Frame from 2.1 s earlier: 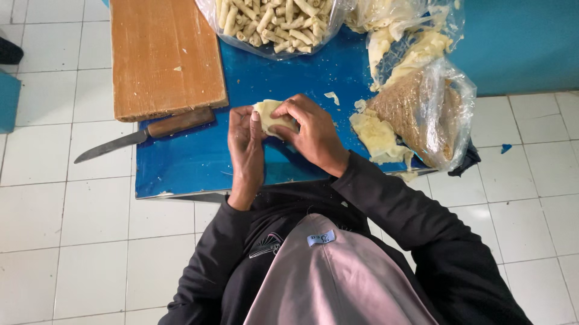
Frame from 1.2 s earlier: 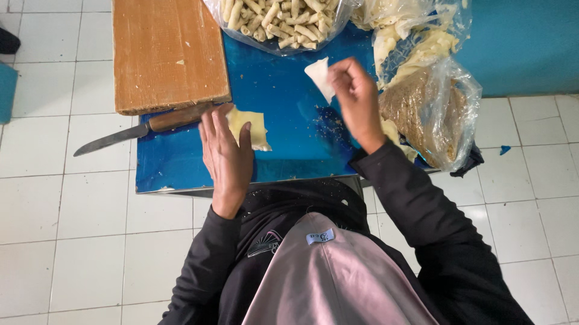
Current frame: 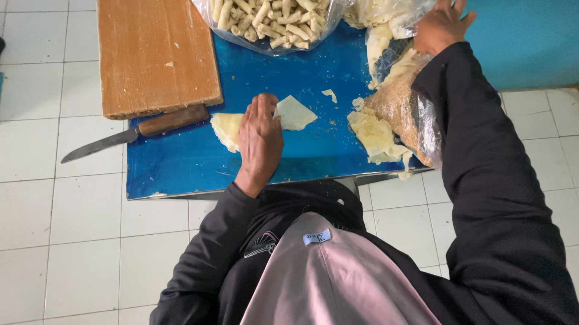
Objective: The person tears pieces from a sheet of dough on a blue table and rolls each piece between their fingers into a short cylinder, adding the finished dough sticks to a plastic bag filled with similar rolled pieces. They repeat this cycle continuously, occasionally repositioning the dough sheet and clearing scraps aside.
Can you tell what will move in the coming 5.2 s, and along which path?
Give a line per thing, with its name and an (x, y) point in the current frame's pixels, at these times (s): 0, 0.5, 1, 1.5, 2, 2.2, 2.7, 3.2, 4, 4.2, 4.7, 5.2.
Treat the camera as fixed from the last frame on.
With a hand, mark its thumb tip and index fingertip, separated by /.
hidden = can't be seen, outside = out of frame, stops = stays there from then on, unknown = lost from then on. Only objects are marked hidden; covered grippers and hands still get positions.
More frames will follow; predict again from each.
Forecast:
thin dough wrapper piece: (294, 114) (294, 114) (294, 114) (294, 114) (294, 114) (294, 114) (278, 129) (277, 123) (279, 126) (274, 129) (277, 130) (270, 125)
left hand: (276, 119)/(274, 103) (264, 125)/(259, 101) (257, 132)/(251, 112) (267, 128)/(263, 112) (267, 128)/(262, 103) (266, 131)/(258, 104) (267, 134)/(259, 108) (268, 145)/(262, 115) (268, 139)/(268, 126) (267, 149)/(268, 135) (269, 126)/(267, 128) (264, 133)/(261, 131)
right hand: (420, 36)/(426, 30) (325, 107)/(293, 106) (290, 123)/(263, 110) (434, 94)/(413, 94) (446, 150)/(433, 147) (435, 141)/(427, 139) (281, 136)/(283, 137) (312, 145)/(281, 129) (291, 151)/(286, 133) (285, 145)/(281, 139) (281, 135)/(279, 133) (270, 140)/(273, 134)

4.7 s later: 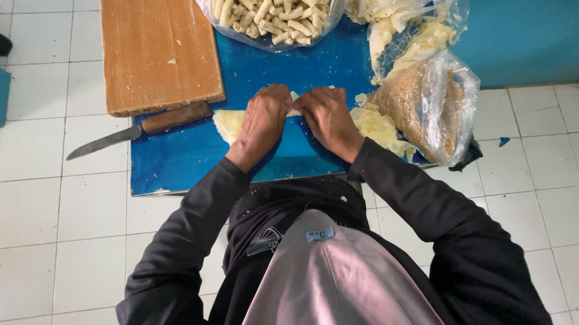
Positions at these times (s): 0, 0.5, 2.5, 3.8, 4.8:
stack of pale yellow dough sheets: (229, 125) (229, 125) (244, 128) (269, 117) (208, 119)
left hand: (289, 101)/(287, 103) (284, 108)/(282, 106) (229, 128)/(218, 126) (255, 107)/(252, 104) (259, 148)/(252, 125)
right hand: (300, 109)/(298, 107) (289, 114)/(293, 109) (291, 6)/(298, 18) (281, 103)/(277, 106) (271, 84)/(275, 91)

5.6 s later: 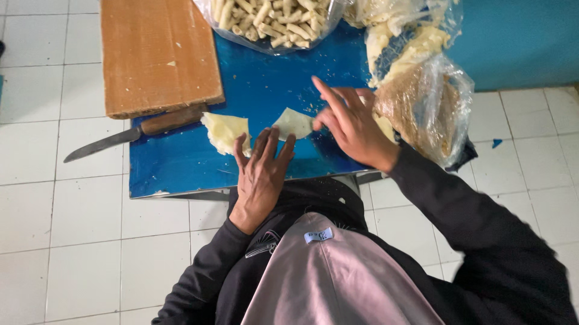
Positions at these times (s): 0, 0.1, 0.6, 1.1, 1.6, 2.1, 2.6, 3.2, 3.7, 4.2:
left hand: (288, 157)/(289, 137) (293, 161)/(296, 142) (310, 161)/(314, 145) (312, 161)/(312, 144) (316, 160)/(313, 143) (312, 160)/(312, 140) (312, 157)/(312, 137) (298, 142)/(286, 130) (299, 136)/(297, 132) (305, 128)/(304, 123)
right hand: (319, 126)/(313, 87) (310, 122)/(302, 87) (324, 122)/(312, 93) (422, 65)/(407, 61) (420, 53)/(423, 51) (343, 113)/(314, 117) (333, 117)/(310, 112) (458, 118)/(444, 114) (446, 143)/(438, 140) (347, 118)/(348, 115)

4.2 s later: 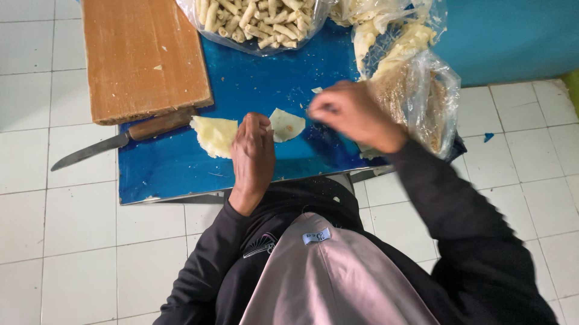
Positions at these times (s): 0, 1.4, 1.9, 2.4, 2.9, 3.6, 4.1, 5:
thin dough wrapper piece: (287, 125) (290, 121) (287, 121) (284, 116) (282, 116) (281, 114) (284, 113) (277, 106)
left hand: (268, 129)/(265, 124) (284, 135)/(280, 117) (291, 142)/(283, 120) (278, 121)/(280, 117) (280, 130)/(280, 122) (280, 121)/(278, 115) (278, 122)/(276, 115) (268, 112)/(268, 100)
right hand: (315, 116)/(317, 112) (308, 127)/(309, 116) (305, 129)/(297, 123) (291, 113)/(291, 112) (290, 127)/(287, 120) (286, 125)/(289, 118) (286, 121)/(287, 112) (290, 112)/(281, 102)

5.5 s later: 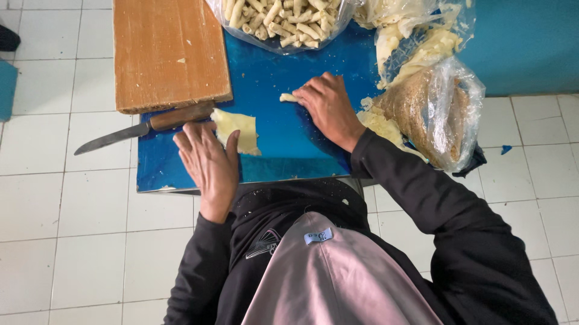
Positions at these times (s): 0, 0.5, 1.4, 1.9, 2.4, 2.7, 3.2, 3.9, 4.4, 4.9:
stack of pale yellow dough sheets: (237, 130) (254, 119) (285, 114) (269, 118) (245, 118) stops
thin dough wrapper piece: (291, 97) outside hidden hidden hidden hidden hidden hidden hidden hidden
thin dough wrapper piece: hidden hidden hidden (306, 102) (305, 115) (303, 115) (305, 113) (303, 113) (302, 120) (325, 132)
left hand: (238, 135)/(214, 127) (248, 114)/(240, 114) (273, 108)/(279, 111) (262, 111)/(252, 111) (307, 120)/(295, 107) (301, 113)/(297, 104) (307, 121)/(300, 103) (307, 125)/(299, 117) (289, 115)/(293, 117) (239, 102)/(247, 106)
right hand: (296, 106)/(293, 100) (310, 21)/(301, 16) (290, 110)/(290, 105) (321, 94)/(319, 93) (317, 108)/(311, 106) (314, 116)/(309, 106) (315, 113)/(310, 106) (314, 116)/(307, 105) (310, 124)/(302, 108) (339, 122)/(323, 118)

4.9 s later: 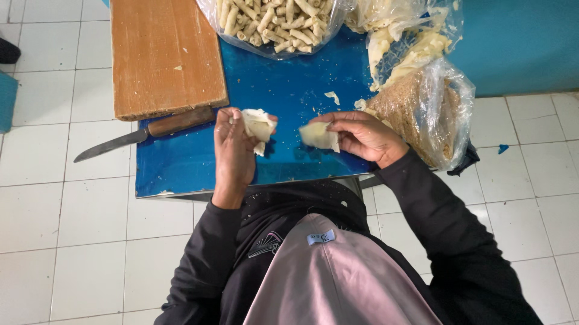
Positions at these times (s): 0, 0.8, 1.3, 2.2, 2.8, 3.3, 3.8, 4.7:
thin dough wrapper piece: (319, 136) (305, 104) (287, 124) (307, 116) (322, 92) (317, 134) (314, 133) (311, 131)
thin dough wrapper piece: (258, 125) (272, 117) hidden hidden hidden hidden hidden hidden
left hand: (235, 110)/(242, 113) (262, 104)/(255, 94) (274, 122)/(274, 111) (287, 134)/(284, 109) (301, 100)/(306, 92) (307, 143)/(310, 135) (338, 131)/(331, 114) (307, 162)/(309, 140)
right hand: (333, 126)/(317, 122) (301, 94)/(305, 90) (305, 132)/(294, 132) (325, 114)/(311, 117) (325, 92)/(324, 87) (380, 115)/(379, 108) (340, 129)/(342, 125) (407, 46)/(388, 49)

